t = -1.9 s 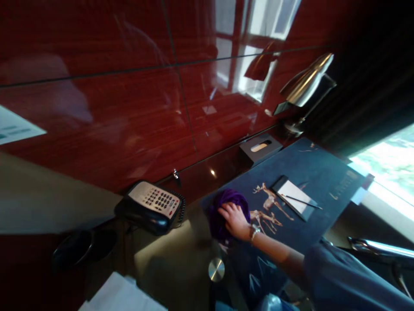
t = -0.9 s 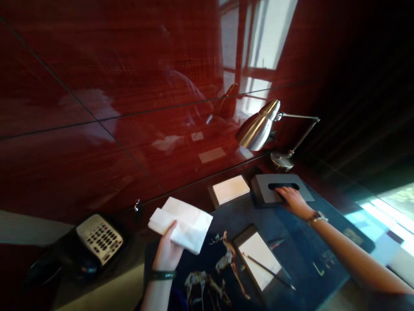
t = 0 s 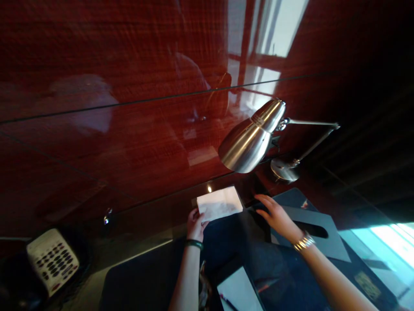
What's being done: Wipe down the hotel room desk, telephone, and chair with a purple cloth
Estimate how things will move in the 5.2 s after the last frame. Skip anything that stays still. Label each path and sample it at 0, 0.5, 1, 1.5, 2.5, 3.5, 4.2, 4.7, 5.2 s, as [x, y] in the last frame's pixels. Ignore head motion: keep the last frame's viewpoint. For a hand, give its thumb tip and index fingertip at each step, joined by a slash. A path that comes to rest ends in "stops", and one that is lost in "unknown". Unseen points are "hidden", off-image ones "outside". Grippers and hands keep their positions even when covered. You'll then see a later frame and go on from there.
stack of white tissues: [208, 207] [209, 205] [209, 205] [209, 205] [214, 200] [216, 190] [214, 192] [214, 188] [209, 190]
gray tissue box cover: [309, 232] [257, 212] [219, 204] stops
right hand: [259, 213]/[255, 200] [264, 232]/[252, 216] [226, 217]/[213, 207] [221, 220]/[209, 208] [214, 203]/[217, 205] [223, 199]/[221, 189] [223, 191]/[221, 194] [218, 193]/[216, 190] [212, 192]/[215, 197]

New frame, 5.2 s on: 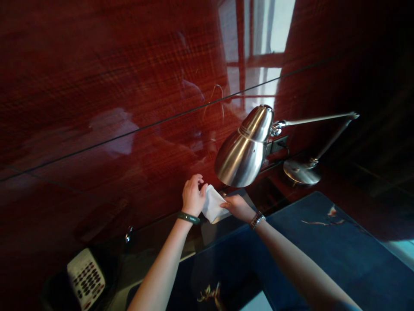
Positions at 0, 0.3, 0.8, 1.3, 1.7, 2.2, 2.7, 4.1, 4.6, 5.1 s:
purple cloth: hidden hidden hidden outside outside outside outside outside [158, 247] outside
stack of white tissues: [214, 204] [215, 202] [230, 210] [230, 214] stops
black and silver telephone: [80, 280] [80, 280] [80, 280] [80, 280] [80, 280] [80, 280] [68, 295] outside outside outside
left hand: [204, 187]/[202, 183] [223, 223]/[218, 207] [224, 213]/[224, 213] outside outside outside outside outside unknown
right hand: [220, 205]/[224, 210] [222, 216]/[230, 222] [239, 207]/[232, 201] outside outside outside outside outside [162, 248]/[161, 232] outside

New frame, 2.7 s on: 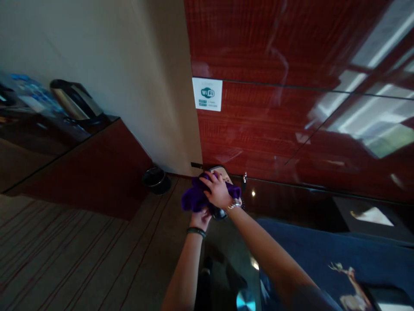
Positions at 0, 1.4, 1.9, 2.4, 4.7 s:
purple cloth: [202, 193] [216, 225] [274, 197] [256, 248] outside
black and silver telephone: [219, 186] [195, 200] [204, 197] [214, 195] [232, 209]
left hand: [201, 200]/[206, 203] [188, 202]/[183, 204] unknown
right hand: [207, 192]/[201, 179] [220, 219]/[219, 203] [280, 199]/[278, 187] [265, 264]/[255, 243] outside

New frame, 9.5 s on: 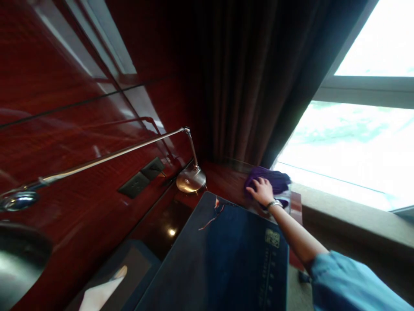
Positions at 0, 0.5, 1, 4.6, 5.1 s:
purple cloth: [268, 182] [290, 227] hidden hidden outside
right hand: [249, 188]/[252, 181] [305, 253]/[300, 247] unknown

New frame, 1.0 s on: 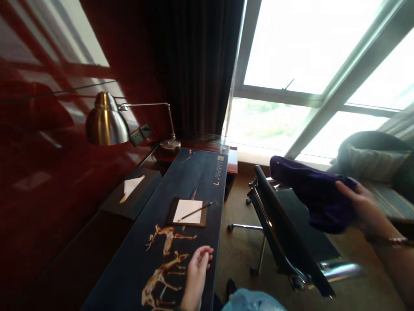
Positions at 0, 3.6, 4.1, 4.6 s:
purple cloth: [317, 194] [257, 308] [271, 201] [203, 162]
black office chair: [294, 238] [244, 273] [239, 244] [239, 244]
right hand: [333, 182]/[331, 179] [249, 285]/[233, 263] [269, 186]/[264, 186] [206, 182]/[203, 184]

